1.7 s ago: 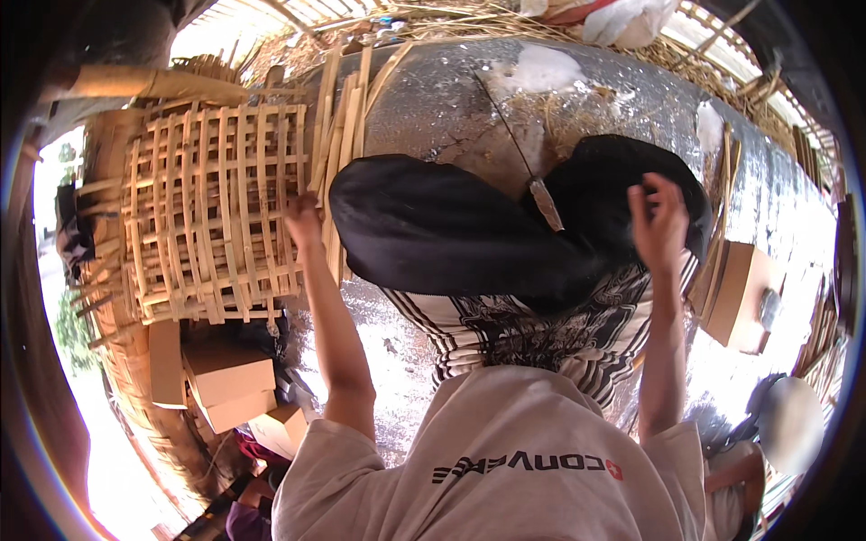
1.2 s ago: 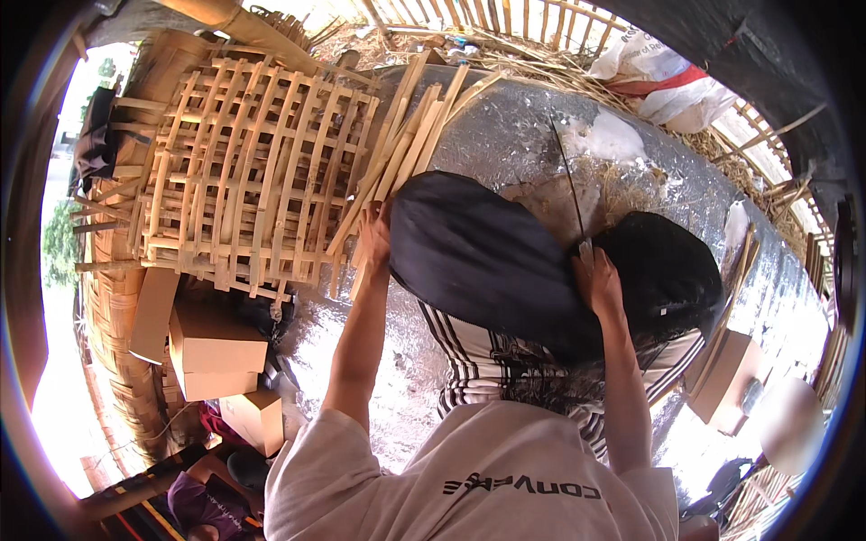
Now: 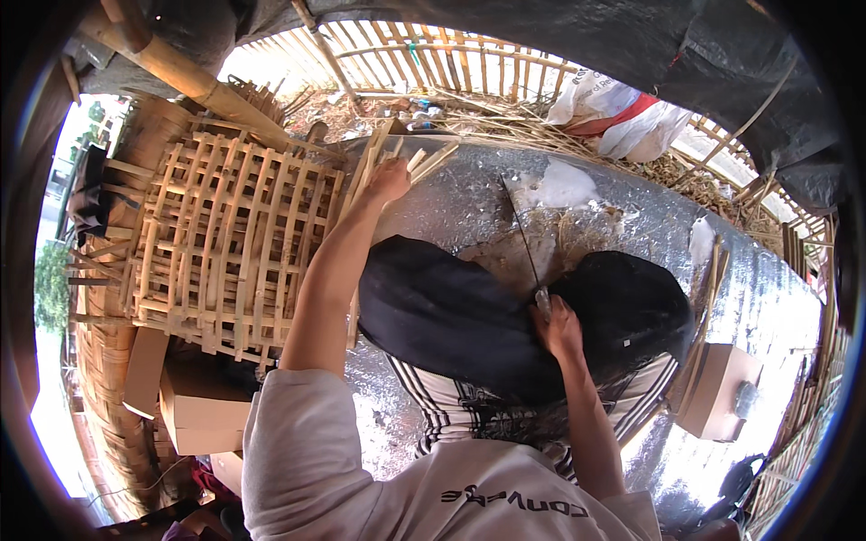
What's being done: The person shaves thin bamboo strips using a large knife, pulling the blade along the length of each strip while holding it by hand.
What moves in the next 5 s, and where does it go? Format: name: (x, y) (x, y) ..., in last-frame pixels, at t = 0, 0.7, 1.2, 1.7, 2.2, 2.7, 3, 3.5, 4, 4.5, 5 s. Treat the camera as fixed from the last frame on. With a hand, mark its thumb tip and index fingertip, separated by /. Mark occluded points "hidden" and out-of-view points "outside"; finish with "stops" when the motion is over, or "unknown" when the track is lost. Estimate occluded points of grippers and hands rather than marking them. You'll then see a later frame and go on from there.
large knife: (526, 246) (525, 244) (543, 235) (601, 235) (586, 265) (586, 258) (573, 224) (585, 182) (572, 171) (559, 179) (563, 181)
thin bamboo strip: (379, 183) (392, 139) (491, 148) (557, 266) (554, 283) (583, 282) (603, 232) (591, 208) (595, 213) stops
left hand: (405, 171)/(401, 168) (395, 59)/(395, 55) (452, 20)/(453, 15) (559, 133)/(544, 123) (543, 403)/(543, 350) (447, 339)/(539, 284) (558, 172)/(579, 136) (551, 157)/(550, 147) (557, 172)/(561, 163) (563, 165)/(564, 161) (560, 156)/(555, 148)
right hand: (535, 310)/(549, 306) (535, 308)/(549, 305) (541, 285)/(545, 294) (552, 300)/(562, 302) (548, 268)/(539, 269) (551, 301)/(545, 317) (558, 309)/(562, 322) (607, 294)/(590, 317) (599, 290)/(586, 312) (583, 289)/(578, 311) (587, 299)/(581, 315)

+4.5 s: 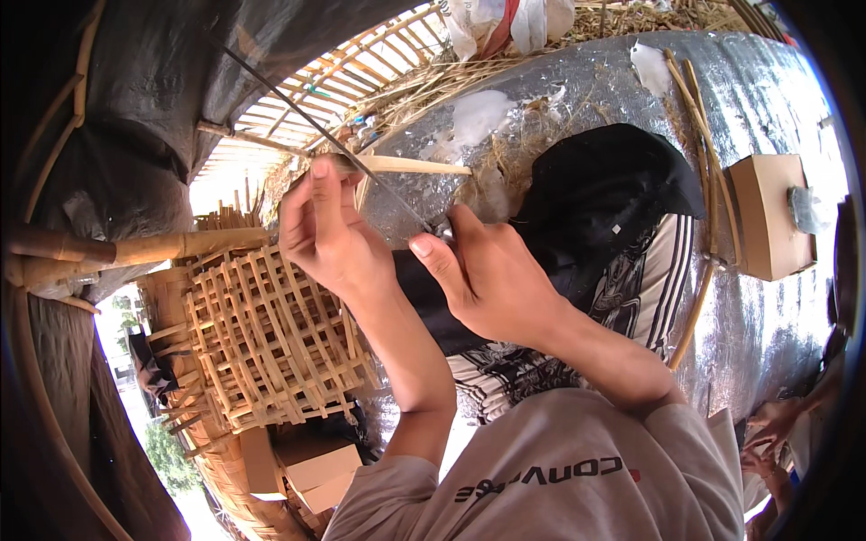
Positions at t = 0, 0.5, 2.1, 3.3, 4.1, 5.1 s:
large knife: (359, 165) (368, 161) (410, 180) (455, 181) (508, 197) (488, 196)
thin bamboo strip: (399, 165) (409, 160) (404, 165) (418, 160) (400, 168) (407, 179)
left hand: (319, 172)/(317, 169) (315, 166)/(318, 159) (289, 177)/(290, 163) (279, 149)/(289, 182) (259, 162)/(265, 190) (257, 210)/(277, 228)
right hand: (418, 245)/(462, 254) (438, 248)/(476, 255) (473, 235)/(499, 252) (496, 236)/(517, 246) (522, 227)/(546, 257) (504, 234)/(526, 254)

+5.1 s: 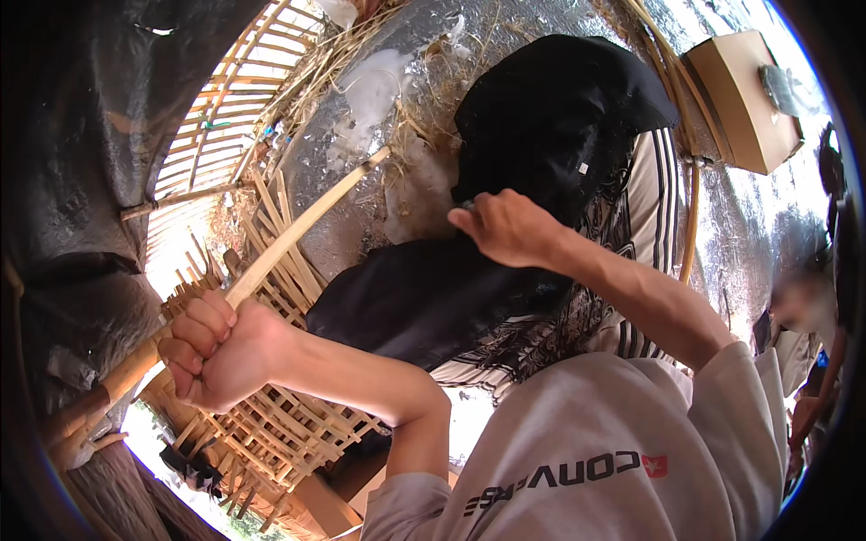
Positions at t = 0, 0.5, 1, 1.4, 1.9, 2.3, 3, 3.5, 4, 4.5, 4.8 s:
large knife: (413, 183) (342, 224) (286, 265) (273, 256) (398, 185) (421, 169) (377, 176) (411, 163) (395, 214) (378, 196) (378, 194)
thin bamboo strip: (300, 226) (307, 218) (309, 232) (310, 236) (310, 237) (304, 234) (296, 235) (289, 251) (311, 280) (307, 262) (301, 241)
left hand: (168, 359)/(198, 362) (181, 371)/(215, 360) (215, 409)/(244, 385) (220, 407)/(251, 385) (210, 392)/(235, 375) (193, 386)/(220, 366) (185, 386)/(212, 366) (164, 350)/(200, 354) (213, 424)/(254, 382) (186, 380)/(240, 374) (158, 348)/(211, 350)
right hand: (448, 222)/(482, 230) (414, 278)/(450, 266) (390, 296)/(429, 282) (376, 289)/(413, 272) (430, 211)/(468, 220) (451, 200)/(483, 221) (414, 208)/(447, 216) (443, 190)/(475, 213) (428, 242)/(455, 242) (413, 223)/(448, 230) (410, 233)/(439, 235)

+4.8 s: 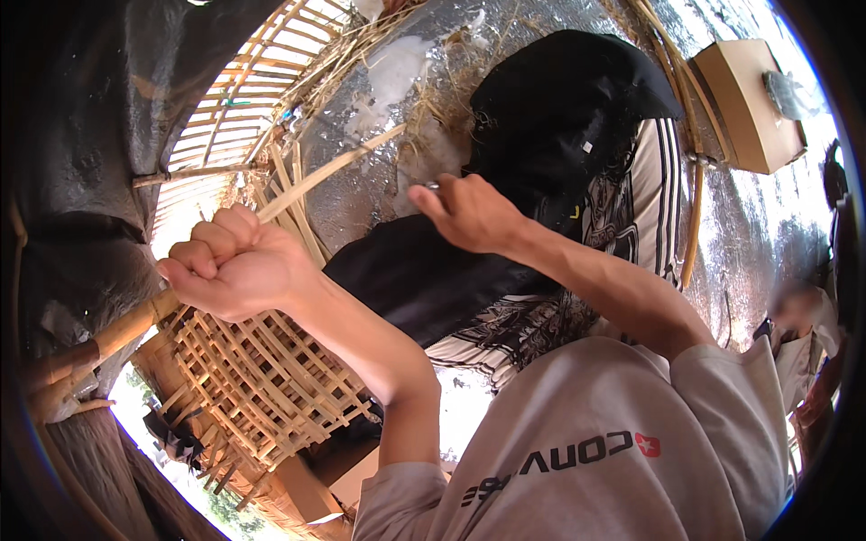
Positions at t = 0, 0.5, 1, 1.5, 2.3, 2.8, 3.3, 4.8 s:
large knife: (392, 161) (311, 177) (348, 172) (416, 154) (418, 164) (415, 116) (417, 116) (355, 116)
thin bamboo strip: (318, 177) (312, 173) (302, 175) (297, 175) (295, 178) (340, 244) (295, 258) (312, 109)
left hand: (158, 262)/(210, 274) (154, 259)/(209, 269) (151, 259)/(193, 261) (154, 259)/(174, 256) (158, 256)/(182, 256) (273, 471)/(322, 419) (301, 407)/(329, 374) (133, 163)/(190, 182)
right hand: (420, 199)/(447, 207) (386, 228)/(410, 227) (403, 212)/(429, 209) (450, 185)/(481, 202) (467, 198)/(500, 214) (399, 153)/(418, 192) (402, 169)/(433, 186) (404, 159)/(441, 179)

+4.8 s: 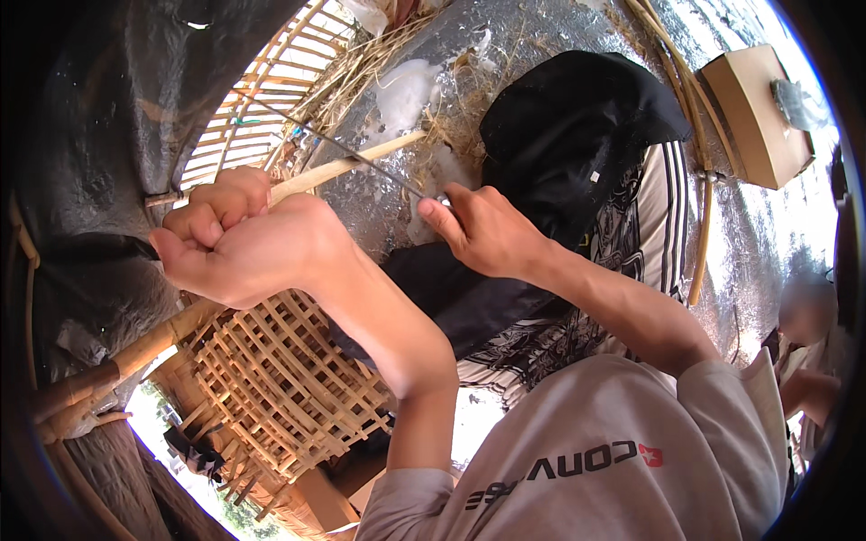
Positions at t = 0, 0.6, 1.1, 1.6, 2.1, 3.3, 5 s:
large knife: (365, 161) (314, 185) (403, 170) (380, 166) (408, 150) (410, 148) (359, 196)
thin bamboo strip: (322, 173) (319, 176) (313, 181) (311, 180) (317, 174) (298, 142) (272, 177)
left hand: (153, 236)/(212, 252) (151, 261)/(190, 275) (147, 256)/(184, 268) (149, 258)/(177, 264) (143, 244)/(183, 259) (145, 183)/(154, 176) (138, 237)/(145, 241)
right hand: (415, 205)/(452, 219) (392, 217)/(420, 217) (420, 189)/(446, 201) (421, 192)/(452, 201) (437, 177)/(459, 192) (448, 179)/(467, 191) (400, 223)/(427, 226)

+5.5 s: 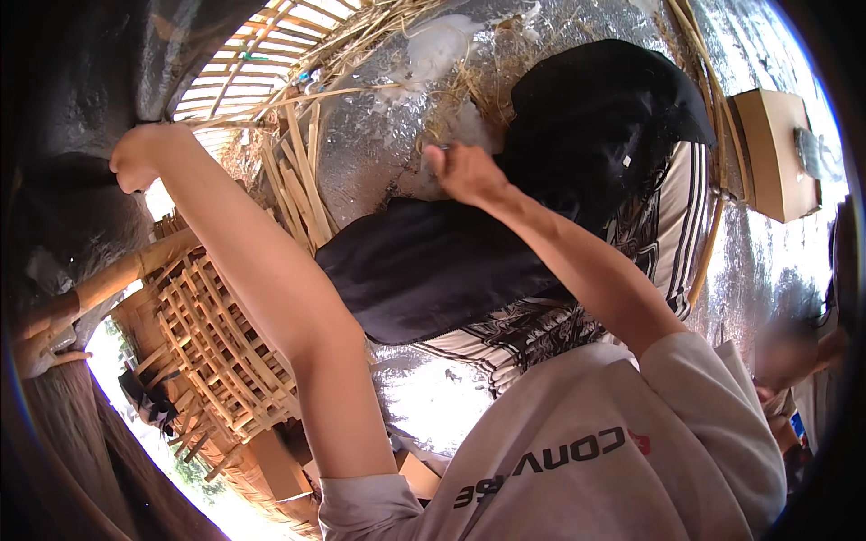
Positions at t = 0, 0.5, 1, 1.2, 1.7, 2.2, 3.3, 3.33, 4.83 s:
large knife: (403, 126) (426, 111) (433, 88) (456, 57) outside (503, 20) (356, 102) (354, 99) (366, 138)
thin bamboo strip: (277, 104) (272, 85) (308, 122) (399, 153) (431, 102) (358, 59) (277, 117) (275, 120) (296, 122)
left hand: (125, 154)/(135, 154) (121, 126)/(131, 124) (174, 384)/(234, 335) (322, 425)/(378, 365) (358, 144)/(380, 149) outside (123, 185)/(184, 159) (122, 187)/(184, 165) (140, 174)/(166, 156)
right hand: (427, 143)/(449, 165) (453, 144)/(476, 164) (431, 103)/(433, 147) (419, 97)/(417, 111) (450, 53)/(456, 59) (483, 81)/(490, 90) (418, 157)/(439, 169) (418, 157)/(437, 170) (419, 170)/(449, 186)

